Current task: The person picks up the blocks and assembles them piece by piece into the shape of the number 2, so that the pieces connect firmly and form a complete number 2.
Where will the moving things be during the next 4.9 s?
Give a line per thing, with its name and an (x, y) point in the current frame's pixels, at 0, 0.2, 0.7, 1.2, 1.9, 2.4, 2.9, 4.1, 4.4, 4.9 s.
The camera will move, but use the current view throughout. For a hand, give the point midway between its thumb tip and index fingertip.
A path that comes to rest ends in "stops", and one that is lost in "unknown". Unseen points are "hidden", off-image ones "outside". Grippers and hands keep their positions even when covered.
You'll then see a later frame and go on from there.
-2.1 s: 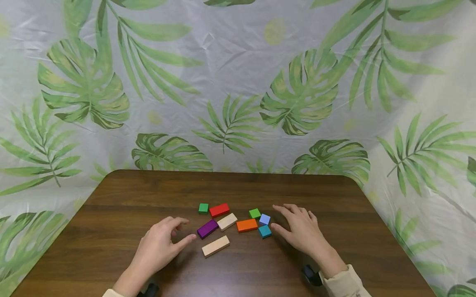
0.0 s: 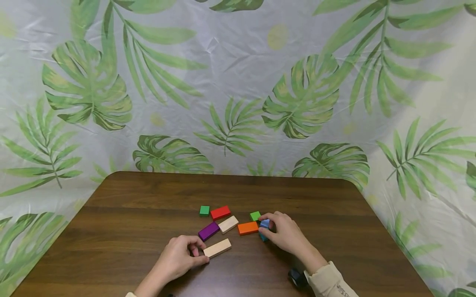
orange rectangular block: (248, 228) (248, 228) (248, 228) (248, 227) (248, 228) (248, 229) (249, 229) (250, 242) (249, 249) (245, 254)
right hand: (261, 224) (261, 224) (259, 224) (257, 224) (254, 226) (255, 227) (256, 229) (258, 242) (256, 249) (253, 253)

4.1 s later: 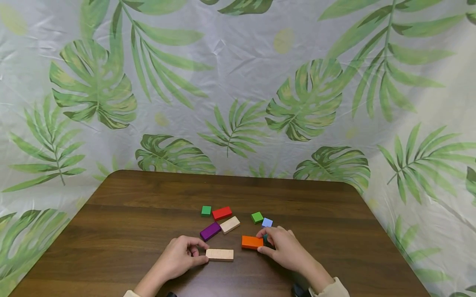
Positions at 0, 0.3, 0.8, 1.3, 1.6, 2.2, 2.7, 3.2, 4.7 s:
orange rectangular block: (252, 243) (251, 249) (247, 254) stops
right hand: (259, 243) (258, 249) (254, 254) (252, 255) (252, 256) (252, 256) (249, 246) (234, 231) (217, 226)

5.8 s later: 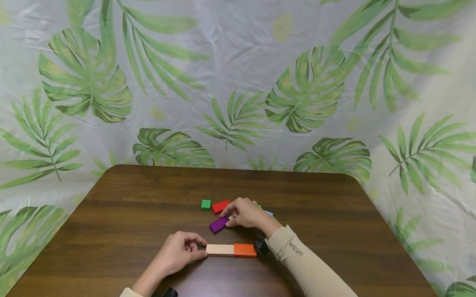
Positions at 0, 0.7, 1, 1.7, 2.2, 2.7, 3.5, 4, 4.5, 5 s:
purple rectangular block: (219, 224) (219, 225) (219, 227) (218, 230) (217, 233) stops
right hand: (227, 220) (227, 222) (227, 223) (226, 227) (223, 229) (221, 231) (221, 231) (221, 232) (228, 225) (238, 217)

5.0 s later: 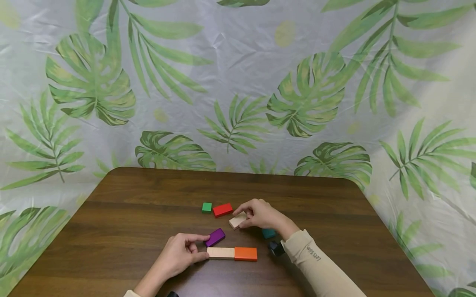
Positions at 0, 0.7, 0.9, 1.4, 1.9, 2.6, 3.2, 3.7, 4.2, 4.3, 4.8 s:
short natural wood block: (238, 220) (239, 220) (238, 220) (236, 221) (235, 222) (233, 225) stops

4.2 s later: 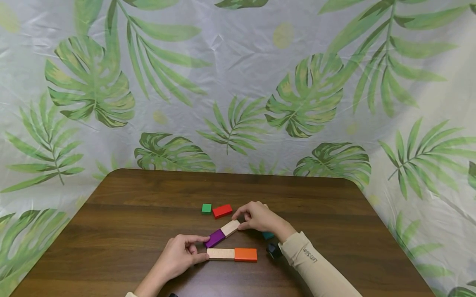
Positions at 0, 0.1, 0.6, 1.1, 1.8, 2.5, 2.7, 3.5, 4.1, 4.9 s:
teal square block: (268, 235) (268, 235) (268, 235) (268, 235) (268, 231) (266, 231) (265, 230) (256, 226) (252, 221) (248, 216)
right hand: (237, 222) (237, 222) (238, 221) (250, 217) (269, 231) (268, 231) (267, 230) (257, 225) (253, 219) (249, 216)

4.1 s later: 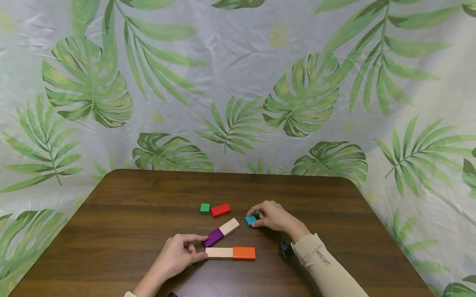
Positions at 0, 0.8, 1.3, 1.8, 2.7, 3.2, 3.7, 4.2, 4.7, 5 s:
teal square block: (251, 220) (246, 216) (244, 215) stops
right hand: (251, 219) (248, 215) (248, 215) (248, 216) (245, 217) (245, 218) (246, 217) (253, 210) (259, 209) (259, 210)

